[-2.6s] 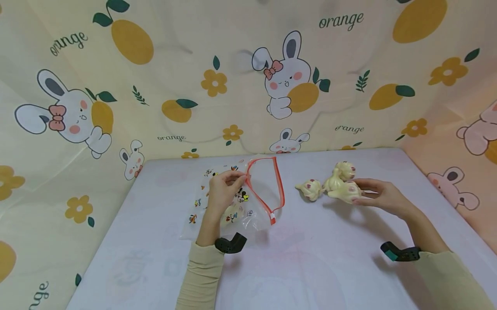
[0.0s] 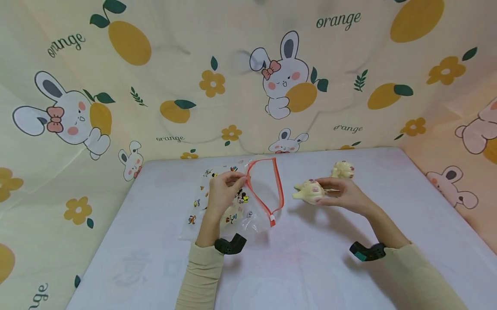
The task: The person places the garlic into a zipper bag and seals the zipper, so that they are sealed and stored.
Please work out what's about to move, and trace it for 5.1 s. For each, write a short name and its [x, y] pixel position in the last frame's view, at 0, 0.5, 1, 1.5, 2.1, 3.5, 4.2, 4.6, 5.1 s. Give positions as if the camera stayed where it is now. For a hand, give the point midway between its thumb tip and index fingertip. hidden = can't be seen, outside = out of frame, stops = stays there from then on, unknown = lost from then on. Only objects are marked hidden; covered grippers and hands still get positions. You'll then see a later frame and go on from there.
white garlic bulb: [312, 193] [305, 194] [297, 193] [288, 195] [279, 198] [261, 205] stops
right hand: [319, 192] [313, 192] [304, 191] [294, 194] [286, 197] [296, 193] [306, 185] [308, 180] [312, 180]

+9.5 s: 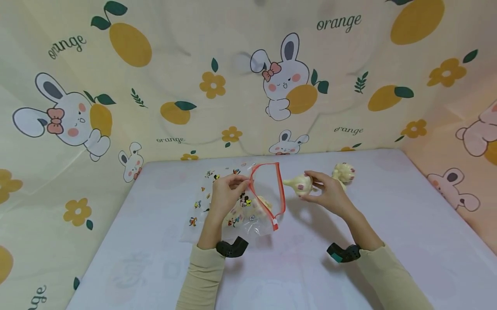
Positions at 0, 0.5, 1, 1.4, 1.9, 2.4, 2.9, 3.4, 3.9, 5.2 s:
white garlic bulb: [301, 185] [297, 191] [292, 194] [287, 196] [282, 198] [276, 198] [270, 203] stops
right hand: [308, 185] [303, 190] [298, 194] [294, 197] [288, 199] [282, 198] [276, 203] [281, 202] [287, 199] [312, 183]

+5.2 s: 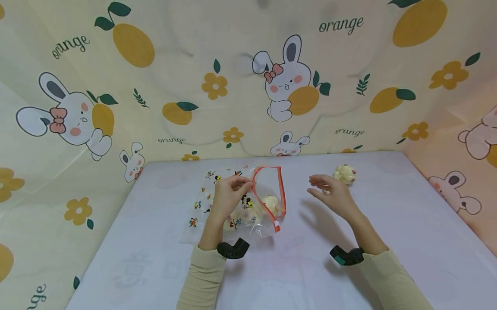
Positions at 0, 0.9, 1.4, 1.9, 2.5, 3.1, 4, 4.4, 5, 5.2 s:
right hand: [313, 185] [332, 177] [340, 176] [342, 180] [343, 183] [340, 185] [339, 187] stops

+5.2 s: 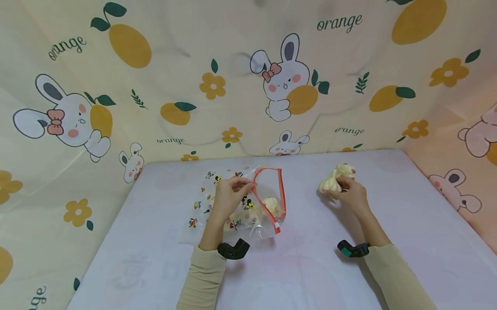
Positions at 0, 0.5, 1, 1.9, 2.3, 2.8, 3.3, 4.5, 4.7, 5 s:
white garlic bulb: [330, 186] [327, 186] [321, 187] [310, 188] [305, 188] [299, 190] [293, 193] [275, 194] [274, 194] [270, 194]
right hand: [335, 185] [332, 186] [326, 187] [315, 188] [310, 188] [304, 190] [298, 193] [279, 194] [280, 194] [283, 198]

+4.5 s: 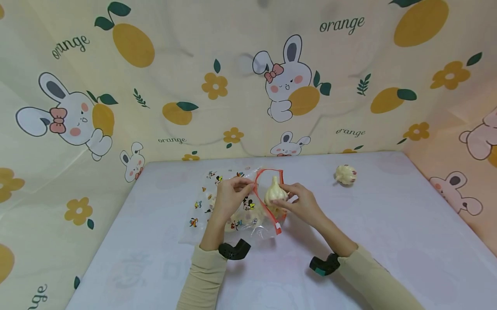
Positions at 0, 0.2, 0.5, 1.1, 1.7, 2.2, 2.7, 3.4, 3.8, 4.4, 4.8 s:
white garlic bulb: [276, 195] [275, 195] [271, 195] [256, 203] stops
right hand: [280, 194] [281, 195] [284, 199] [281, 203] [290, 199] [296, 195] [307, 188] [323, 181] [330, 179] [340, 174] [346, 172]

